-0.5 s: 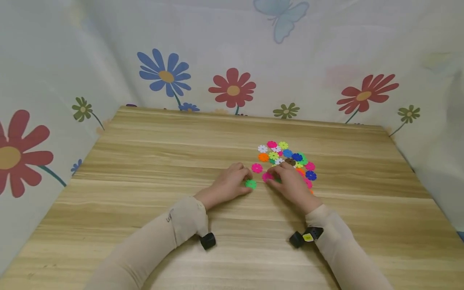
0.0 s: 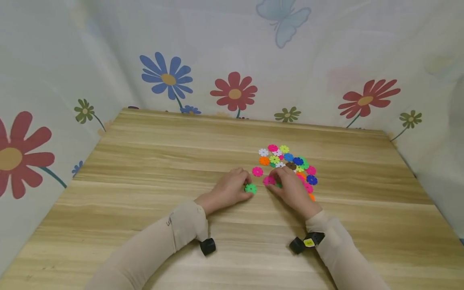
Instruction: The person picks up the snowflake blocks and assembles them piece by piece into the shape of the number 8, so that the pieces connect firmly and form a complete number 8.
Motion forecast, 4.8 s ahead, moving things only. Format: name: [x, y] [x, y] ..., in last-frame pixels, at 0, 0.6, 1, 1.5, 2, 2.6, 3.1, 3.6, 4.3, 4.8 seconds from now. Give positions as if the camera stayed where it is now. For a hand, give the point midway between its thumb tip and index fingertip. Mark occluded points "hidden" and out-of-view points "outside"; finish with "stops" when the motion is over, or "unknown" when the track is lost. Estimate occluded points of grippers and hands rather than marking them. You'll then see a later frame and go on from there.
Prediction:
green snowflake block: [250, 188] [251, 185] [254, 185] [256, 186] [250, 184] [244, 181] [242, 180] [242, 182] stops
pink snowflake block: [268, 181] [266, 181] [265, 180] [265, 180] [257, 184] [256, 179] [254, 177] [254, 179] stops
pink snowflake block: hidden hidden hidden hidden hidden hidden hidden [285, 180] [283, 181] [272, 182]
left hand: [247, 188] [249, 184] [251, 184] [254, 184] [251, 179] [251, 175] [247, 176] [248, 178] stops
right hand: [263, 181] [262, 179] [262, 177] [261, 178] [254, 182] [258, 177] [270, 183] [281, 179] [279, 178] [269, 177]

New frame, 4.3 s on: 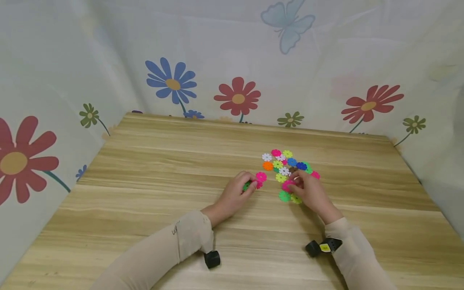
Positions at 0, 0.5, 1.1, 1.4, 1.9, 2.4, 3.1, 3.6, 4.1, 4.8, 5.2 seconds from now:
green snowflake block: [246, 187] [249, 188] [250, 191] [251, 192] [252, 194] [250, 195] stops
pink snowflake block: [259, 184] [260, 186] [262, 189] [263, 190] [259, 191] [256, 192] stops
pink snowflake block: [287, 185] [277, 187] [270, 191] [269, 193] [266, 193] [264, 191] stops
yellow snowflake block: [296, 199] [296, 199] [296, 199] [296, 199] [296, 199] [296, 199] [296, 199] [296, 197] [297, 199] [284, 193] [275, 193]
left hand: [253, 182] [254, 184] [256, 187] [257, 188] stops
right hand: [283, 182] [273, 182] [266, 185] [264, 187] [261, 187] [267, 185] [284, 189] [289, 196] [289, 196] [280, 193] [272, 192]

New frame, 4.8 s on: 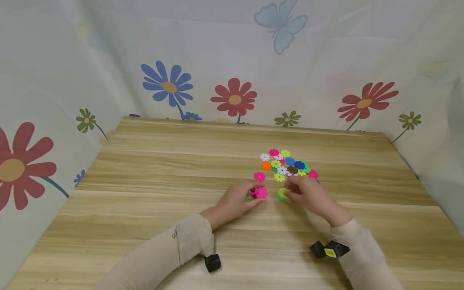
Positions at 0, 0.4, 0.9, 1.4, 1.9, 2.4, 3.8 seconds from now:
green snowflake block: [249, 197] [247, 196] [247, 196] [246, 196] [247, 197] [248, 197] [242, 208]
pink snowflake block: [262, 193] [260, 191] [260, 190] [259, 191] [258, 192] [259, 188] [247, 187]
yellow snowflake block: [283, 193] [273, 193] [270, 194] [267, 192] [265, 193] [267, 188] [259, 186]
left hand: [259, 191] [258, 190] [257, 190] [257, 190] [258, 192] [258, 186] [253, 183]
right hand: [278, 192] [270, 192] [266, 194] [264, 194] [260, 195] [263, 189] [281, 177]

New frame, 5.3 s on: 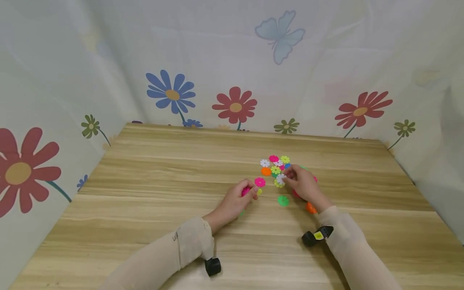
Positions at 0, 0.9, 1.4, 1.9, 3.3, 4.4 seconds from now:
green snowflake block: [241, 213] [242, 214] [243, 215] [243, 216] [243, 218] [236, 223]
pink snowflake block: [246, 192] [246, 192] [247, 195] [248, 194] [247, 203] [244, 208]
white snowflake block: [281, 178] [268, 192] [266, 194] [265, 192] [256, 187] [255, 193]
pink snowflake block: hidden hidden hidden hidden [299, 191] [283, 188]
right hand: [278, 176] [265, 188] [262, 192] [262, 188] [291, 191] [279, 188]

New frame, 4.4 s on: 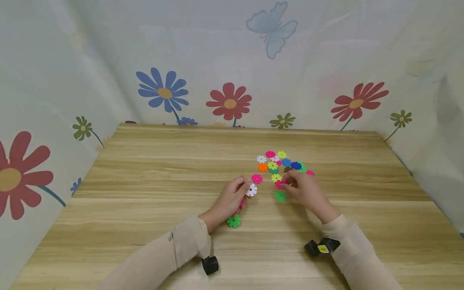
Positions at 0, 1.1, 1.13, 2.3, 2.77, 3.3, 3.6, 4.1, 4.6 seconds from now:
green snowflake block: [233, 221] [234, 224] [234, 224] [237, 229] [239, 230] [240, 230] stops
pink snowflake block: [238, 212] hidden hidden [235, 219] [236, 220] stops
white snowflake block: [251, 190] [250, 192] [250, 192] [244, 191] stops
pink snowflake block: [280, 184] [259, 193] [259, 193] [255, 191] [255, 189] [255, 189] [255, 188] [253, 187] hidden
orange snowflake block: [299, 180] [299, 180] [299, 180] [299, 180] [299, 180] [299, 180] [298, 180] [298, 179] [286, 176]
right hand: [276, 184] [254, 195] [254, 194] [265, 187] [279, 180] [291, 181] [294, 181] [294, 178] [281, 175]

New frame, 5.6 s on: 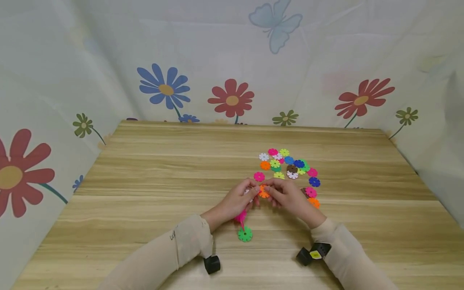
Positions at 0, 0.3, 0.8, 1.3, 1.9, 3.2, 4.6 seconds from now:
white snowflake block: [247, 193] [248, 193] [247, 193] [243, 189] [241, 196] [242, 199] [242, 200]
orange snowflake block: [264, 192] [263, 192] [263, 189] [260, 186] [254, 185] stops
green snowflake block: [283, 195] [283, 195] [283, 195] [283, 195] [283, 194] [265, 187] [262, 187]
left hand: [255, 187] [255, 187] [256, 186] [253, 181] stops
right hand: [258, 187] [256, 185] [257, 178] [272, 180] [275, 193] [263, 188] [258, 187]

